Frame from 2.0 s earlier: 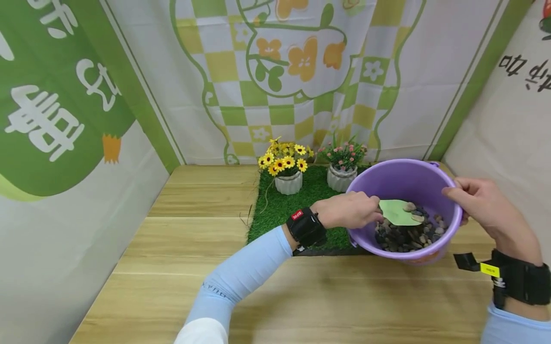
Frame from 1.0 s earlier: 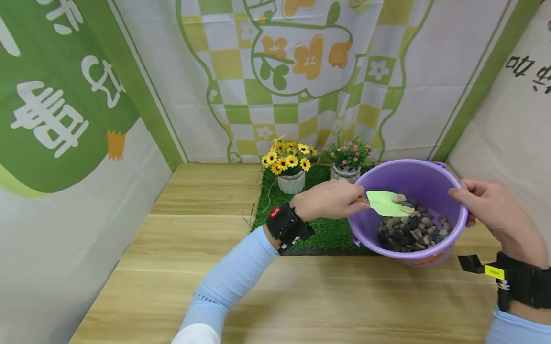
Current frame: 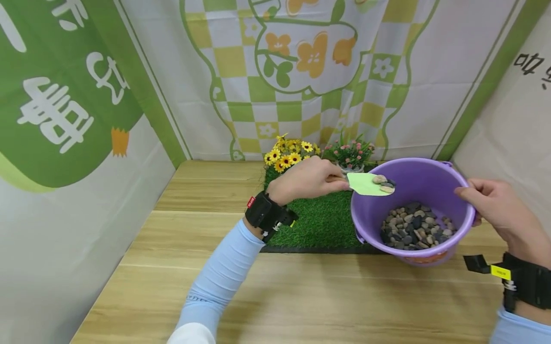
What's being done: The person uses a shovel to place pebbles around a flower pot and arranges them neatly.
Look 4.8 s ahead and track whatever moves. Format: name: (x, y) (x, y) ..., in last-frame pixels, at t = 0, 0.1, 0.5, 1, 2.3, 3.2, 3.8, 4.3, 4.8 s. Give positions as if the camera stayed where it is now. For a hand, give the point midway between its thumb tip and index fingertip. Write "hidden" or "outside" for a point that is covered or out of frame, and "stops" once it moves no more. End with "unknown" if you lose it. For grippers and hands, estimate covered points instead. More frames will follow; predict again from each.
light green garden shovel: (365, 184) (362, 181) (347, 174) (328, 172) (335, 194) (335, 195) (334, 192) (325, 186) (322, 178)
scoop of pebbles: (384, 183) (382, 180) (366, 172) (346, 169) (347, 192) (347, 193) hidden hidden (343, 190)
left hand: (333, 189) (333, 186) (319, 180) (299, 178) (312, 198) (313, 196) (309, 193) (301, 189) (296, 182)

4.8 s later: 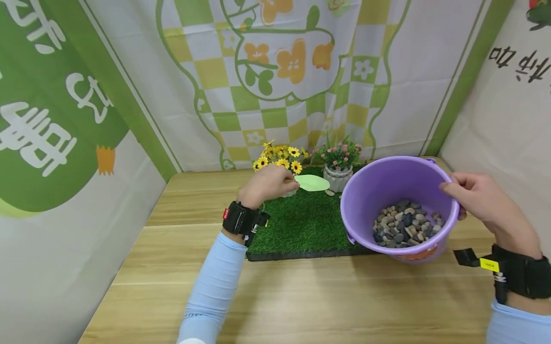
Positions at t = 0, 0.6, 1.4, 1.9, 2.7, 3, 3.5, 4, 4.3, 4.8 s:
light green garden shovel: (310, 183) (315, 176) (334, 194) (346, 205) (372, 213) (377, 215) (382, 222) (386, 223) (389, 226) (391, 228)
left hand: (284, 188) (287, 184) (304, 197) (316, 205) (341, 210) (346, 212) (351, 218) (356, 221) (358, 223) (362, 226)

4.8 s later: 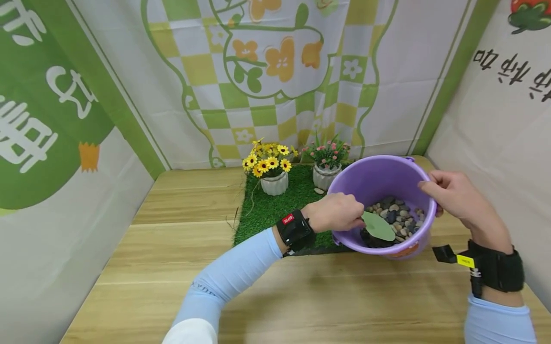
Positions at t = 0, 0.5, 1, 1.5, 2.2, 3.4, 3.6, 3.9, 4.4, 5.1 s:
light green garden shovel: (376, 226) (384, 220) (395, 214) (394, 209) (386, 206) (372, 201) (368, 197) (363, 191) (356, 196) (332, 181)
scoop of pebbles: hidden hidden (410, 214) (413, 209) (406, 203) (392, 199) (388, 195) (384, 188) (376, 194) (351, 178)
left hand: (348, 223) (357, 224) (368, 218) (366, 214) (355, 212) (344, 205) (340, 202) (336, 198) (331, 203) (307, 190)

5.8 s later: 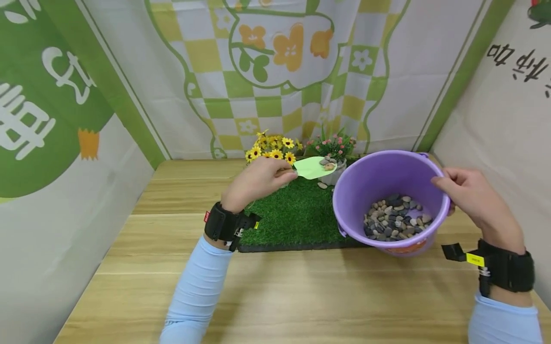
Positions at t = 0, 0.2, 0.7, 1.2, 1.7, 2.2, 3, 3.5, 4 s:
light green garden shovel: (310, 168) (307, 169) (302, 174) (301, 177) (301, 180) (302, 182) (298, 182) (293, 183) (288, 184)
scoop of pebbles: (328, 163) (324, 166) (317, 171) (314, 174) (313, 179) (313, 180) (313, 181) stops
left hand: (284, 179) (284, 180) (282, 183) (280, 184) (280, 187) (284, 187) (279, 186) (274, 187) (268, 188)

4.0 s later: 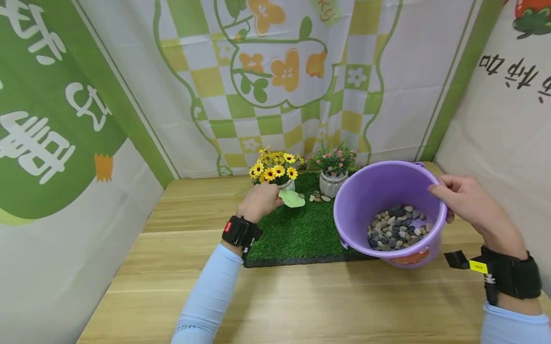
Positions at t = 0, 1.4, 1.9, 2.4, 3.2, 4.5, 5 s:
light green garden shovel: (291, 198) (293, 180) (288, 178) (304, 184) (336, 206) (358, 222) (363, 227)
left hand: (271, 202) (270, 189) (265, 188) (277, 193) (308, 211) (329, 224) (335, 227)

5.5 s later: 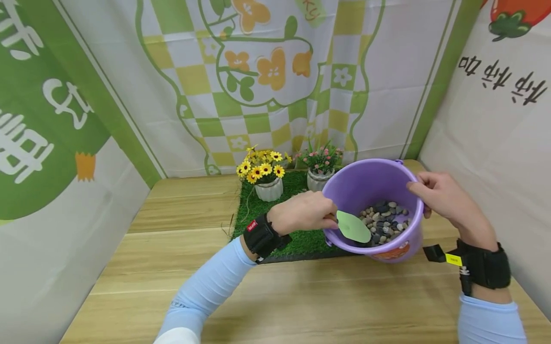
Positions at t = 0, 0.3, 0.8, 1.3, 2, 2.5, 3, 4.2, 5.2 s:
light green garden shovel: (351, 226) (351, 225) (357, 225) (363, 229) (371, 231) (375, 231) (384, 225) (386, 216) (373, 204)
scoop of pebbles: hidden hidden hidden hidden hidden hidden (400, 228) (404, 215) (392, 201)
left hand: (325, 226) (326, 225) (331, 224) (337, 227) (345, 229) (350, 230) (360, 227) (358, 221) (345, 210)

